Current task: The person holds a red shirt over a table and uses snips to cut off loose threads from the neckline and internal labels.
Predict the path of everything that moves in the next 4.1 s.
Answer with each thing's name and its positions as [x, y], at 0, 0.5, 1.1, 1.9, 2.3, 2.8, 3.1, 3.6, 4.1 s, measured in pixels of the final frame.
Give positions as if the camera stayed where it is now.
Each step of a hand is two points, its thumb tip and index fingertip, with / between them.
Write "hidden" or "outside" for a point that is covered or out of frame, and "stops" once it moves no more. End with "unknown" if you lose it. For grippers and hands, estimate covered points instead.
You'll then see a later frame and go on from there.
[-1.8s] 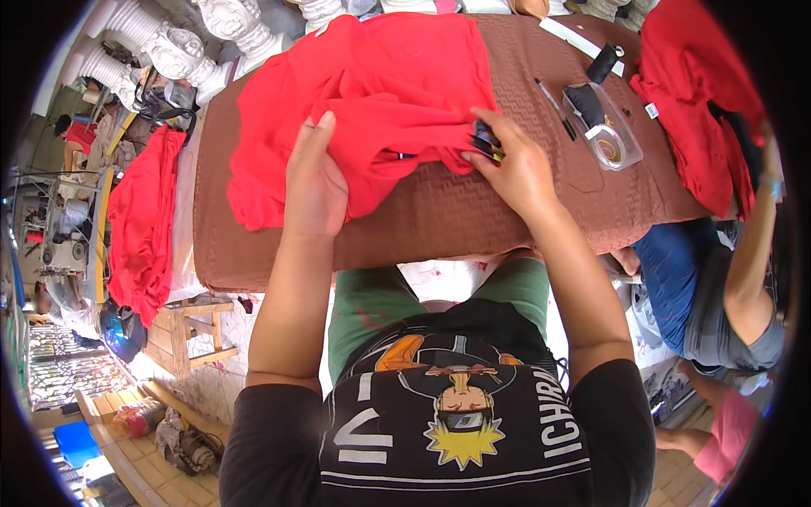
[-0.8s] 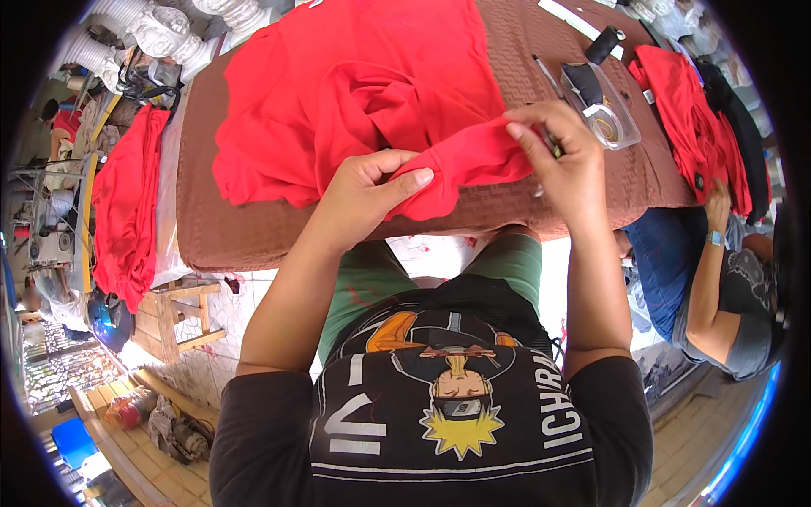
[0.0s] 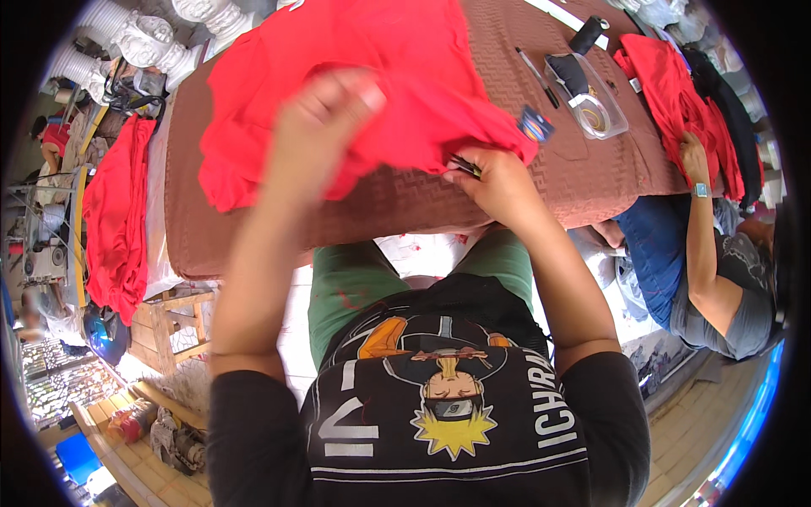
red shirt: [412, 117] [400, 117] [387, 119] [394, 122] [385, 122] outside outside [337, 120] [332, 133]
thread snips with white strap: [465, 165] [564, 213] [552, 177] [548, 158] [561, 148] [620, 26] [606, 38] [582, 59] [557, 82]
left hand: [363, 81]/[364, 66] outside [411, 176]/[413, 148] [291, 263]/[286, 266] [314, 162]/[288, 111] unknown
right hand: [448, 179]/[454, 168] [516, 235]/[498, 208] [523, 181]/[515, 156] [520, 156]/[510, 137] [538, 142]/[526, 127] [582, 7]/outside unknown

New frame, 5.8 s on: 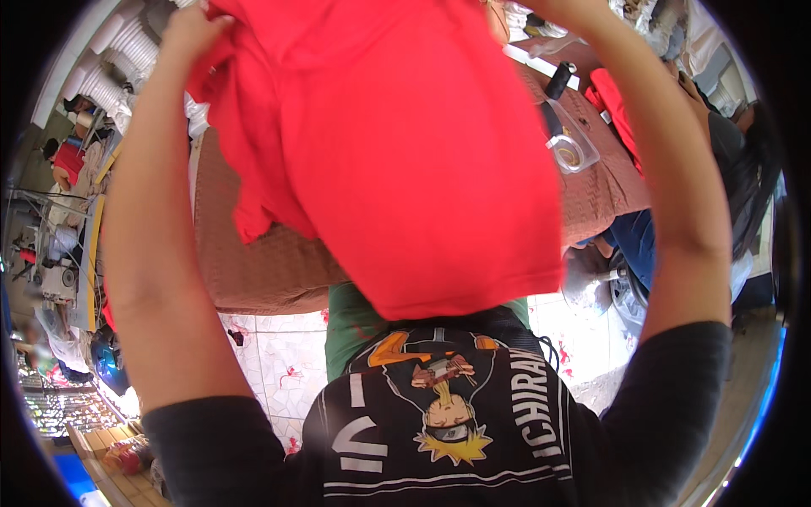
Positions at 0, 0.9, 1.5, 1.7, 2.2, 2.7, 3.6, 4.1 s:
red shirt: [412, 146] [385, 183] [385, 181] [406, 166] [374, 189] [382, 183] [346, 123] [318, 48]
thread snips with white strap: hidden [549, 178] [511, 196] [614, 157] [598, 189] [511, 122] [560, 51] [593, 2]
left hand: [225, 15]/[213, 3] [439, 247]/[459, 234] [399, 208]/[408, 188] [294, 194]/[299, 169] [265, 224]/[259, 207] [257, 186]/[248, 187] [117, 138]/[128, 128] [88, 106]/[97, 97]
right hand: outside [525, 181]/[527, 171] [485, 195]/[478, 177] [583, 149]/[583, 130] [573, 199]/[571, 188] [489, 130]/[488, 133] [571, 47]/[550, 44] outside

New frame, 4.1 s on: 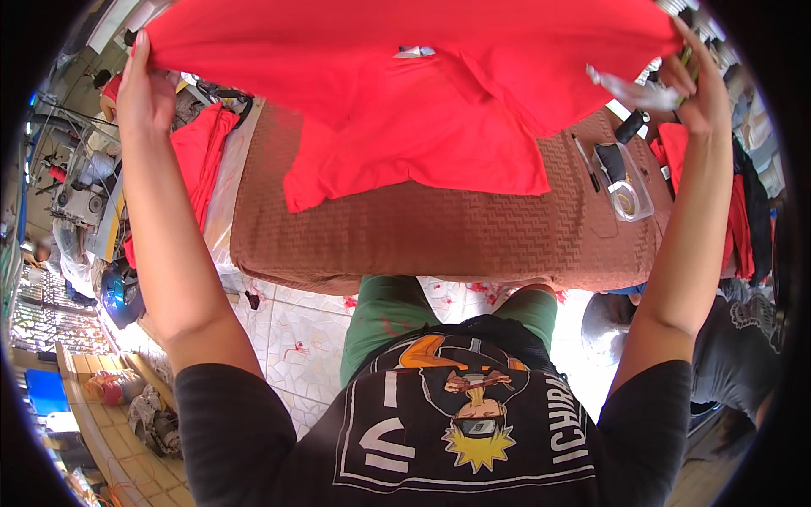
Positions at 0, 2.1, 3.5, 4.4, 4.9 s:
red shirt: [412, 32] [299, 120] [194, 186] stops
thread snips with white strap: [686, 60] hidden [601, 171] [530, 97] [515, 92]
left hand: [141, 41]/[152, 34] [29, 191]/[39, 177] [412, 164]/[412, 148] [441, 209]/[443, 186] [435, 205]/[437, 182]
right hand: [684, 33]/[669, 26] outside [585, 182]/[583, 173] [512, 95]/[513, 93] [497, 104]/[487, 98]

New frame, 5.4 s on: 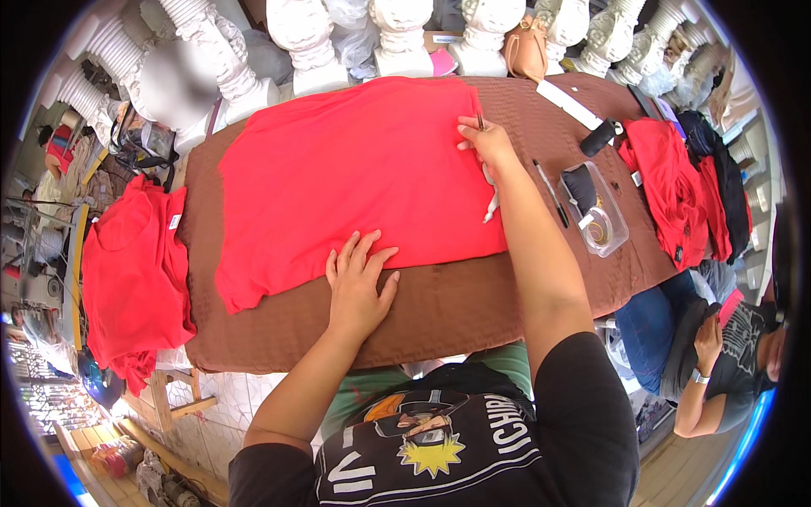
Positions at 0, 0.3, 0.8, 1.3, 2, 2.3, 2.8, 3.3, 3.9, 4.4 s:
red shirt: [361, 177] [360, 178] [367, 278] [380, 297] [196, 277] [262, 324] [364, 241] [351, 247] [388, 305] [208, 129]
thread snips with white strap: [480, 124] [499, 118] [577, 267] [453, 300] outside [551, 437] [571, 276] [463, 248] hidden hidden
left hand: [391, 277]/[390, 251] [388, 273]/[388, 249] [277, 290]/[268, 270] [383, 299]/[390, 267] [202, 266]/[208, 233] [203, 210]/[217, 182] [312, 191]/[311, 165] [235, 285]/[220, 268] [49, 241]/[61, 206] [28, 218]/[40, 184]
right hand: [457, 126]/[458, 120] [465, 146]/[448, 136] [545, 285]/[540, 283] [422, 318]/[431, 258] outside [487, 430]/[482, 431] [541, 277]/[539, 269] [447, 249]/[456, 240] [736, 209]/[705, 164] [724, 136]/[705, 118]

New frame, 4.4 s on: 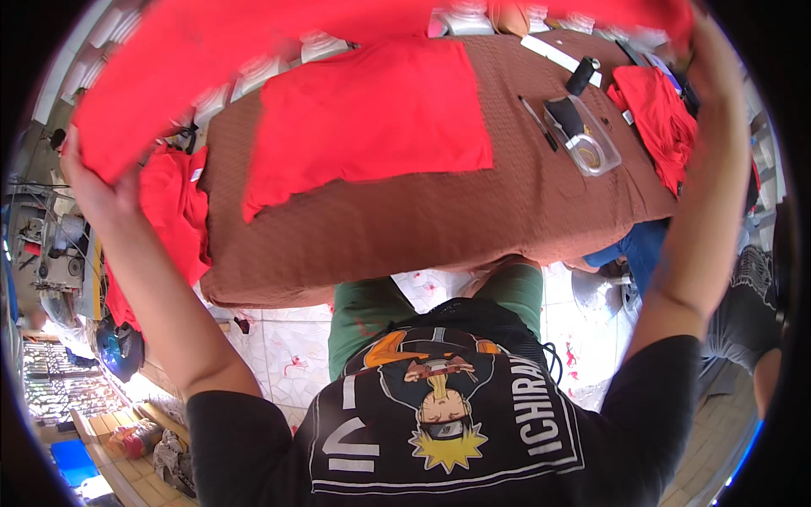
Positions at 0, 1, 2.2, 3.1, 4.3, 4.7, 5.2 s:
red shirt: [253, 32] [405, 178] [403, 183] [390, 185] stops
thread snips with white strap: hidden [671, 188] [571, 175] [441, 188] [393, 214] stops
left hand: [84, 128]/[95, 108] [453, 248]/[454, 235] [323, 265]/[322, 257] [359, 193]/[352, 179] [360, 219]/[357, 212] [359, 214]/[355, 212] [364, 252]/[360, 236]
right hand: [648, 9]/[637, 8] [644, 191]/[633, 177] [555, 171]/[561, 162] [434, 193]/[430, 178] [386, 223]/[382, 207] stops

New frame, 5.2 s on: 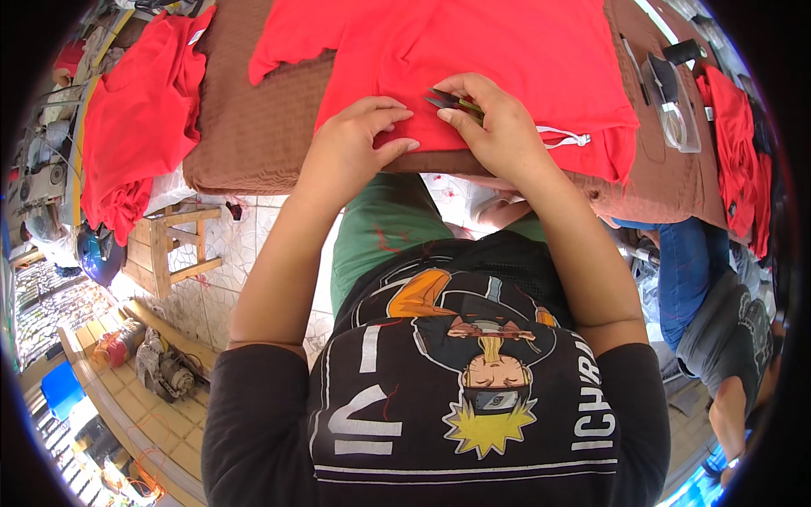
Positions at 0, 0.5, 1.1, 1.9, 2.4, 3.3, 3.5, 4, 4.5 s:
red shirt: [488, 57] [488, 57] [488, 57] [455, 68] [482, 63] [493, 58] stops
thread snips with white strap: [456, 104] [454, 115] [464, 90] [552, 111] [589, 60] [498, 93] [495, 98] [523, 67] [500, 90]
left hand: [409, 139]/[406, 117] [393, 111]/[393, 106] [324, 134]/[335, 144] [282, 82]/[296, 68] [354, 76]/[354, 62] [444, 82]/[441, 76] [446, 82]/[440, 78] [306, 53]/[369, 105] [457, 114]/[469, 102]
right hand: [444, 111]/[444, 89] [442, 125]/[438, 102] [448, 102]/[449, 76] [531, 114]/[529, 97] [567, 50]/[578, 42] [486, 98]/[486, 83] [484, 103]/[483, 88] [518, 76]/[518, 59] [495, 92]/[494, 81]

